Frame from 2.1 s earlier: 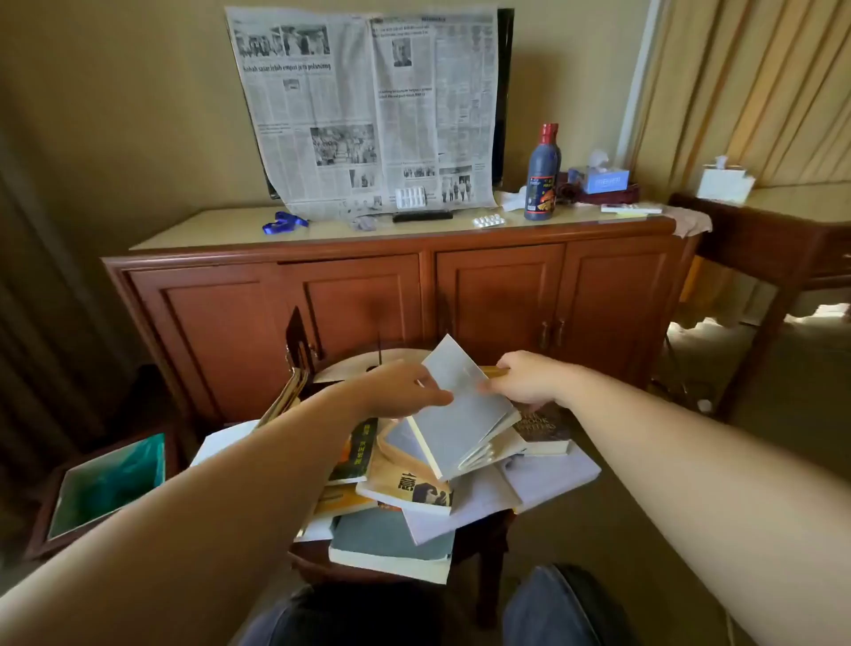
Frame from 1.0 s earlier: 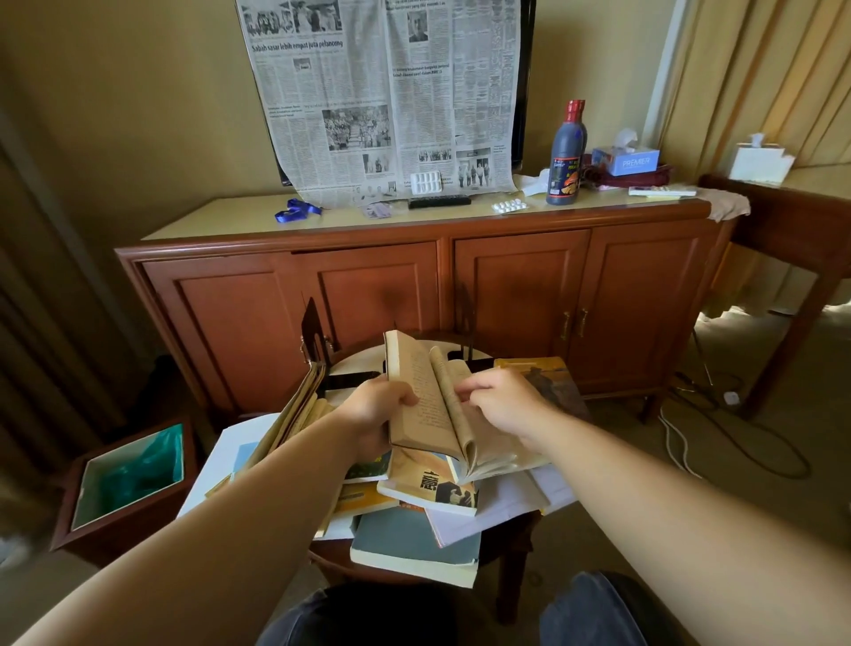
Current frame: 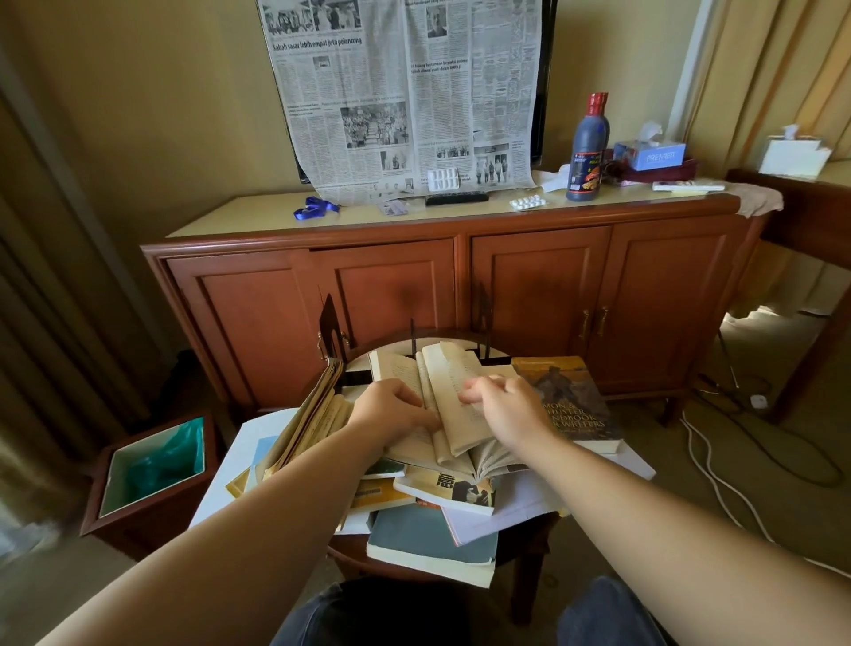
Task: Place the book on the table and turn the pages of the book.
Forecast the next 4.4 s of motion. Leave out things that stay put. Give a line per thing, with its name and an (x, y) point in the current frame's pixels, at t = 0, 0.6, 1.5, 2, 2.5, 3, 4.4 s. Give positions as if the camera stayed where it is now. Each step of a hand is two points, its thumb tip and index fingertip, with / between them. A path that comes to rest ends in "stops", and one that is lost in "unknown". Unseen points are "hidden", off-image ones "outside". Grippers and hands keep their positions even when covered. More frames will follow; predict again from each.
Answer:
grey-covered paperback book: (443, 406) (450, 405) (462, 411) (467, 418) (471, 422) stops
left hand: (441, 425)/(422, 407) (446, 415)/(430, 401) (432, 433)/(412, 406) (435, 406)/(419, 400) (453, 406)/(463, 403) (479, 434)/(478, 395) (522, 464)/(486, 392)
right hand: (472, 386)/(460, 394) (455, 398)/(471, 376) (440, 424)/(443, 412) (468, 420)/(458, 406) (515, 400)/(511, 382) (531, 423)/(521, 399) (518, 436)/(515, 407)

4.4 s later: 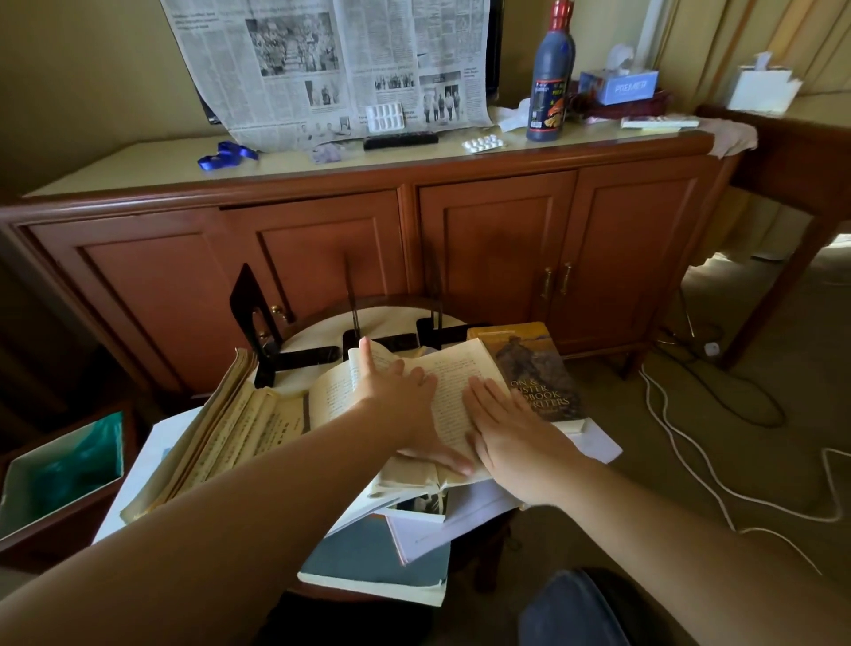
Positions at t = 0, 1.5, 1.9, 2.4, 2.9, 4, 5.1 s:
left hand: (476, 464)/(436, 375) (461, 424)/(424, 353) (397, 380)/(379, 360) (400, 413)/(417, 386) (455, 435)/(431, 377) (475, 463)/(437, 368) (471, 463)/(437, 363)
right hand: (471, 430)/(469, 390) (465, 429)/(470, 403) (457, 416)/(441, 394) (426, 444)/(442, 419) (495, 422)/(486, 417) (480, 438)/(486, 394) (485, 434)/(487, 390)

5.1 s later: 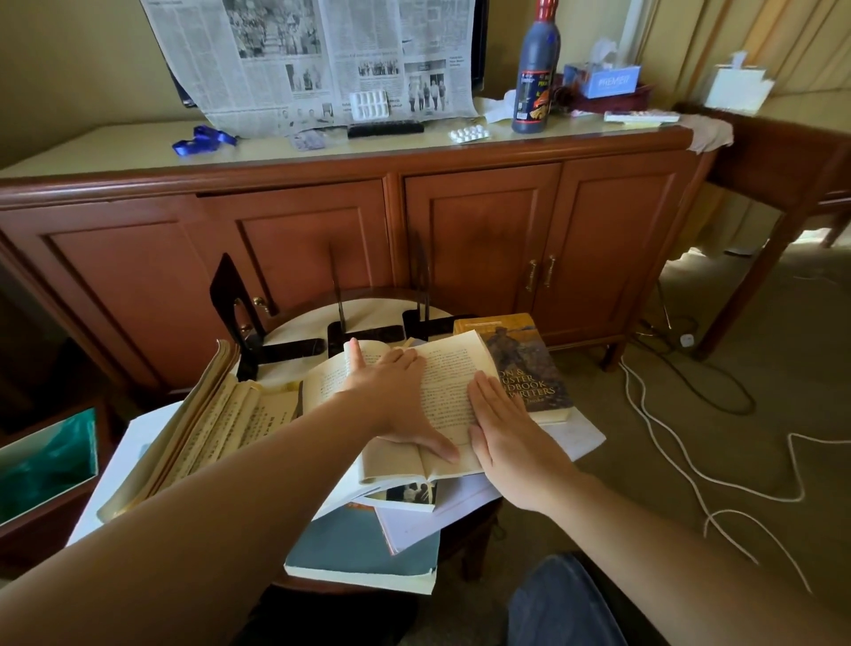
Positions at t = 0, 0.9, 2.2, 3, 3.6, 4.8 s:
grey-covered paperback book: (412, 413) (406, 413) (416, 409) (413, 416) (415, 414) (424, 400)
left hand: (460, 453)/(424, 354) (374, 399)/(409, 383) (463, 457)/(435, 359) (463, 461)/(434, 355) (462, 457)/(432, 357) (375, 387)/(351, 358)
right hand: (473, 423)/(474, 380) (417, 403)/(445, 355) (441, 381)/(441, 352) (471, 426)/(477, 379) (448, 359)/(456, 331) (487, 390)/(486, 355)

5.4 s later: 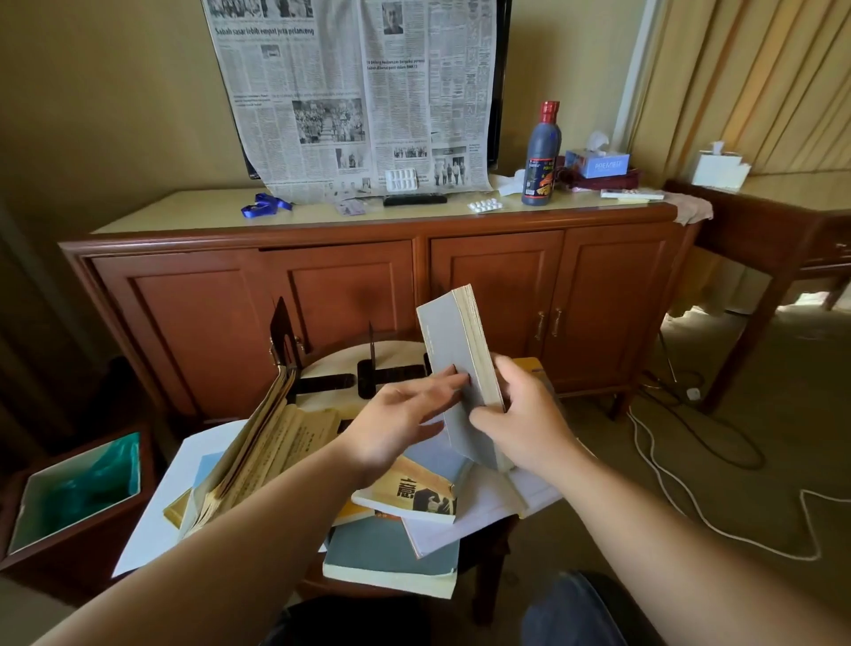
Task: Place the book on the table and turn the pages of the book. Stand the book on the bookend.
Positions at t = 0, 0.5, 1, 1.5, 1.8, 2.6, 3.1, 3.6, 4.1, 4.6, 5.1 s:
grey-covered paperback book: (463, 373) (431, 347) (342, 307) (309, 303) (341, 312) (353, 327) (344, 325) stops
book with yellowed, folded pages: (263, 450) (263, 450) (263, 450) (263, 450) (263, 450) (263, 450) (263, 450) (261, 473) (328, 413) (369, 416) (377, 401)
left hand: (447, 388)/(466, 374) (402, 381)/(381, 309) (314, 304)/(316, 258) (300, 290)/(290, 265) (334, 310)/(326, 281) (334, 331)/(338, 323) (309, 406)/(267, 348) (246, 435)/(269, 420) (267, 405)/(262, 357) (306, 402)/(329, 379) (326, 384)/(346, 356)
right hand: (465, 407)/(467, 356) (471, 364)/(472, 335) (371, 321)/(377, 301) (360, 341)/(363, 300) (362, 342)/(363, 298) (363, 355)/(355, 300) (351, 395)/(359, 370) (282, 503)/(284, 496) (383, 400)/(369, 398) (427, 412)/(426, 381) (400, 408)/(395, 414)

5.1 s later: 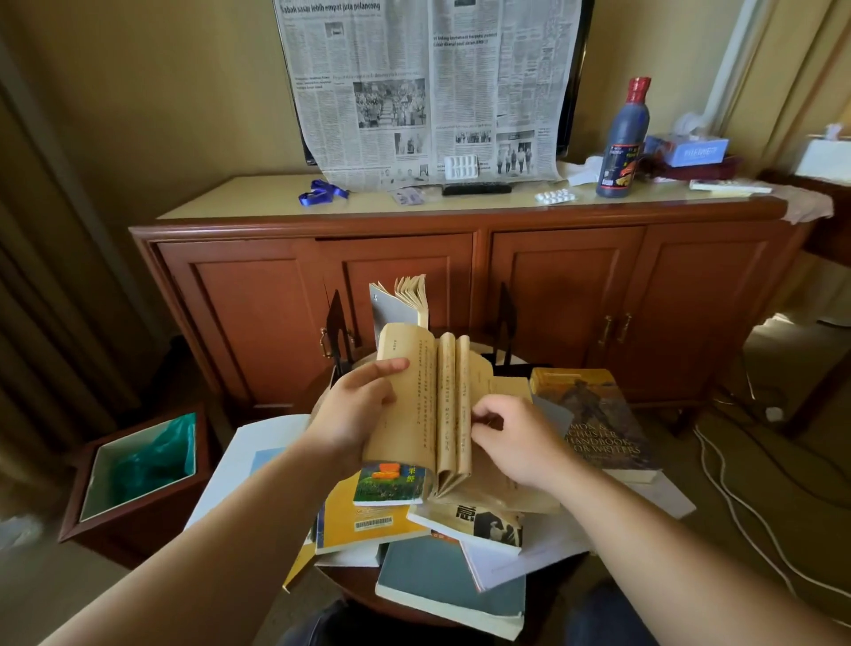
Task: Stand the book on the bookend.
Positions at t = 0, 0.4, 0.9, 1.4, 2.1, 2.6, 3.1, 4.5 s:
book with yellowed, folded pages: (439, 413) (462, 422) (456, 428) (460, 437) (463, 441) (458, 457) (464, 448) (458, 446)
left hand: (387, 392)/(410, 364) (400, 425)/(416, 410) (458, 427)/(411, 414) (471, 435)/(481, 410) (520, 463)/(497, 412) (515, 471)/(496, 408) (523, 473)/(498, 410) (485, 388)/(454, 347)
right hand: (466, 424)/(461, 431) (480, 447)/(479, 438) (486, 458)/(472, 428) (513, 430)/(506, 398) (527, 445)/(512, 425) (505, 396)/(517, 389) (544, 462)/(545, 437) (532, 433)/(520, 420)

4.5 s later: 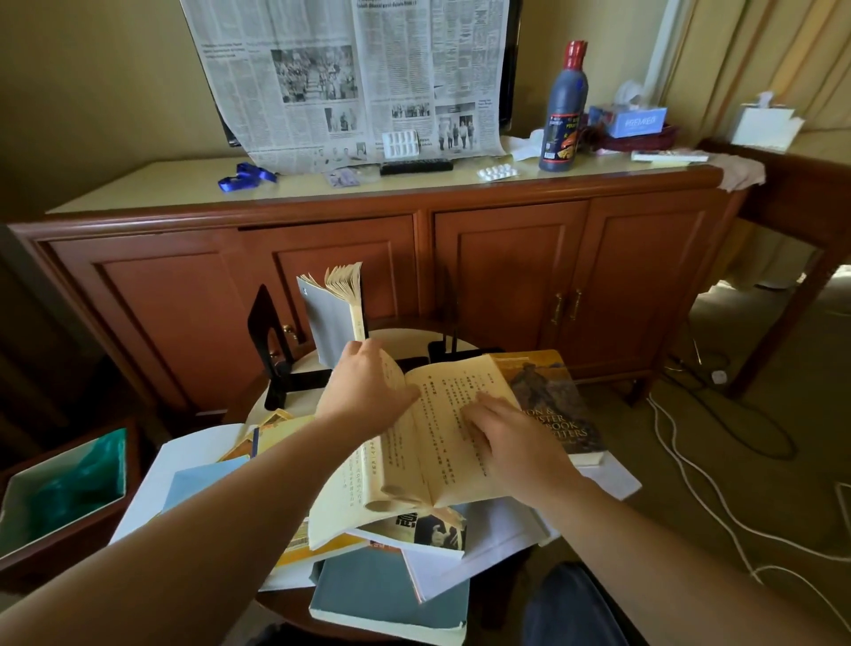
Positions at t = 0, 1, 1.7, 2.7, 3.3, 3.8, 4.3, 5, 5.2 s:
left hand: (420, 384)/(386, 341) (419, 416)/(419, 393) (471, 486)/(446, 390) (474, 484)/(443, 387) (472, 483)/(442, 389) (475, 483)/(443, 387) (412, 396)/(388, 382) (409, 421)/(424, 401) (453, 453)/(438, 403)
right hand: (473, 428)/(461, 414) (479, 418)/(470, 352) (464, 438)/(462, 398) (481, 457)/(482, 419) (466, 384)/(475, 379) (490, 441)/(502, 401) (470, 436)/(493, 397) (440, 446)/(448, 406) (495, 423)/(499, 376)

